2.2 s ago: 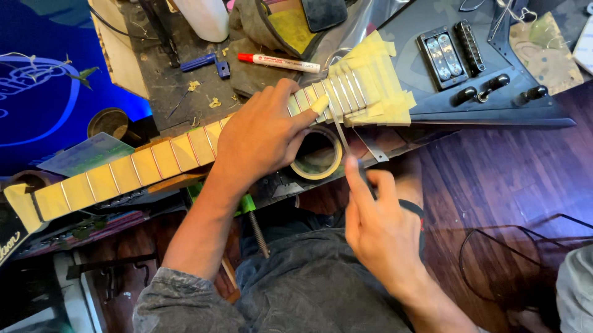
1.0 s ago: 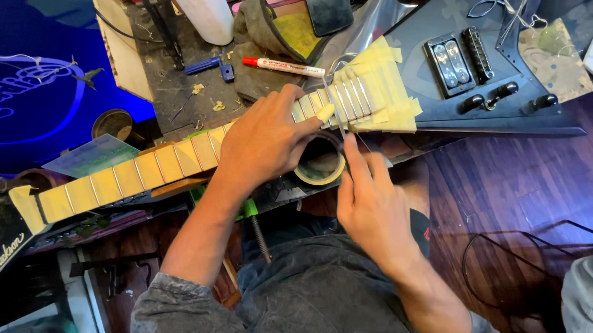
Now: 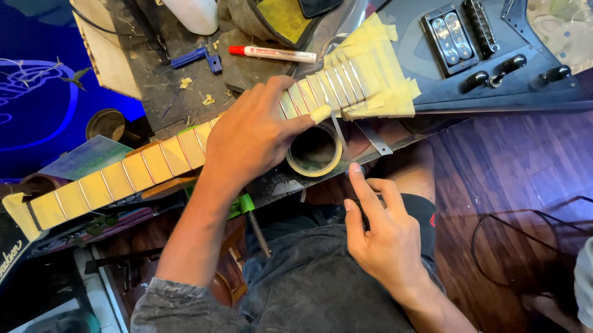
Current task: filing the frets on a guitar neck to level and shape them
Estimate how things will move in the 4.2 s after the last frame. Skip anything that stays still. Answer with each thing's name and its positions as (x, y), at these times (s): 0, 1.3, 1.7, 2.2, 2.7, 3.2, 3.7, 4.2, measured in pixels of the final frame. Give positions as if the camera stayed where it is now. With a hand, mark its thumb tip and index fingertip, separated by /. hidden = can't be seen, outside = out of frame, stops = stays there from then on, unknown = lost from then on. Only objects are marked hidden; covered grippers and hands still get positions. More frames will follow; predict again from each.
metal fret file with black and blue handle: (350, 162) (340, 133) (345, 152) (342, 140) (336, 125) (333, 116) (330, 108) (333, 110)
left hand: (294, 128)/(314, 120) (296, 124)/(306, 113) (295, 128)/(306, 114) (302, 126)/(305, 112) (305, 121)/(304, 112) (304, 122)/(303, 114) (305, 123)/(303, 112) (300, 126)/(309, 119)
right hand: (352, 202)/(353, 169) (347, 170)/(352, 129) (353, 188)/(358, 149) (350, 177)/(354, 137) (346, 163)/(350, 122) (341, 153)/(346, 113) (335, 147)/(338, 103) (336, 153)/(340, 109)

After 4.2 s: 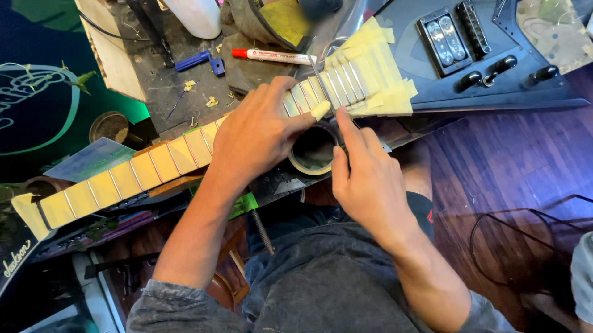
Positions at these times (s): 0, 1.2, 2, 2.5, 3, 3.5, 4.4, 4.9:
metal fret file with black and blue handle: (334, 111) (350, 154) (353, 160) (351, 158) (338, 122) (338, 123) (337, 119) (335, 120)
right hand: (338, 152)/(341, 109) (359, 188)/(362, 153) (361, 191)/(364, 158) (360, 193)/(362, 159) (346, 160)/(351, 120) (346, 162)/(351, 120) (341, 166)/(339, 123) (340, 163)/(339, 125)

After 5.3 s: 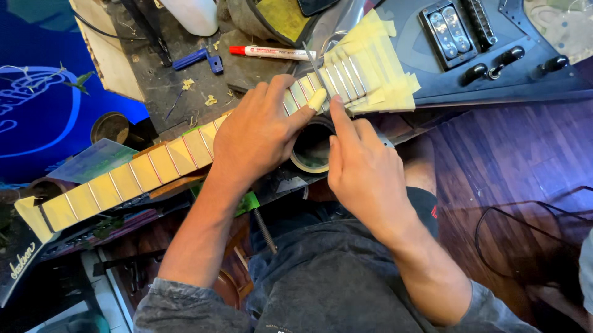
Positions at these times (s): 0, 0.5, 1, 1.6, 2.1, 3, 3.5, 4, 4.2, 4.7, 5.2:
metal fret file with black and blue handle: (332, 102) (330, 102) (336, 111) (330, 103) (330, 99) (381, 130) (356, 144) (333, 114) (346, 138) (349, 144) (345, 132)
left hand: (303, 119)/(304, 109) (302, 121)/(304, 111) (295, 124)/(312, 118) (303, 123)/(313, 110) (304, 121)/(306, 111) (301, 122)/(302, 103) (310, 128)/(311, 123) (304, 123)/(309, 115) stops
right hand: (333, 142)/(336, 99) (332, 143)/(336, 101) (339, 154)/(342, 112) (332, 150)/(337, 105) (331, 143)/(337, 98) (390, 170)/(396, 134) (373, 180)/(368, 146) (345, 147)/(340, 111) (359, 171)/(355, 136) (361, 178)/(359, 144) (358, 164)/(354, 129)

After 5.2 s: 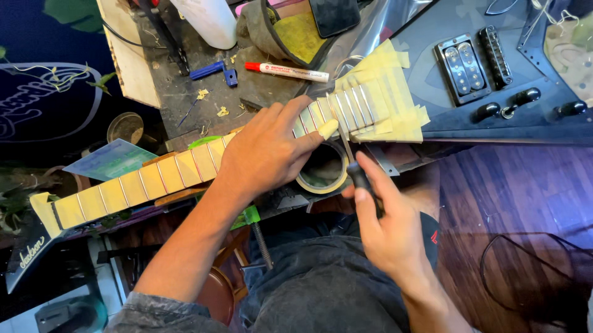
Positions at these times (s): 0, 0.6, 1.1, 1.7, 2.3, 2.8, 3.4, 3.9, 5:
metal fret file with black and blue handle: (351, 158) (357, 176) (353, 165) (351, 141) (342, 141) (350, 161) (351, 161) (353, 156) (363, 140)
right hand: (361, 191)/(361, 155) (368, 210)/(367, 175) (367, 199)/(364, 165) (363, 172)/(360, 139) (352, 174)/(349, 141) (360, 193)/(358, 160) (359, 192)/(359, 157) (364, 190)/(364, 153) (372, 175)/(374, 141)

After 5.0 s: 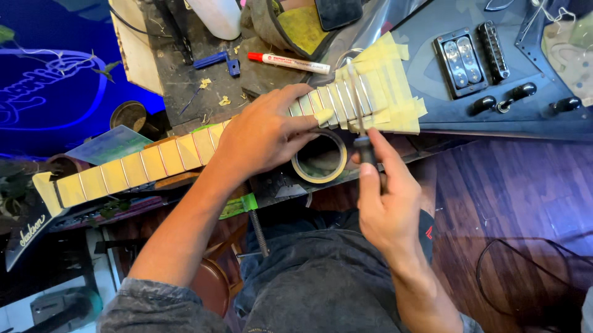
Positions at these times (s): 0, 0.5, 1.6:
metal fret file with black and blue handle: (361, 130) (369, 164) (353, 163)
left hand: (315, 135)/(312, 127) (307, 138)/(323, 141) (301, 139)/(321, 129)
right hand: (369, 164)/(372, 131) (378, 202)/(380, 166) (360, 201)/(361, 170)

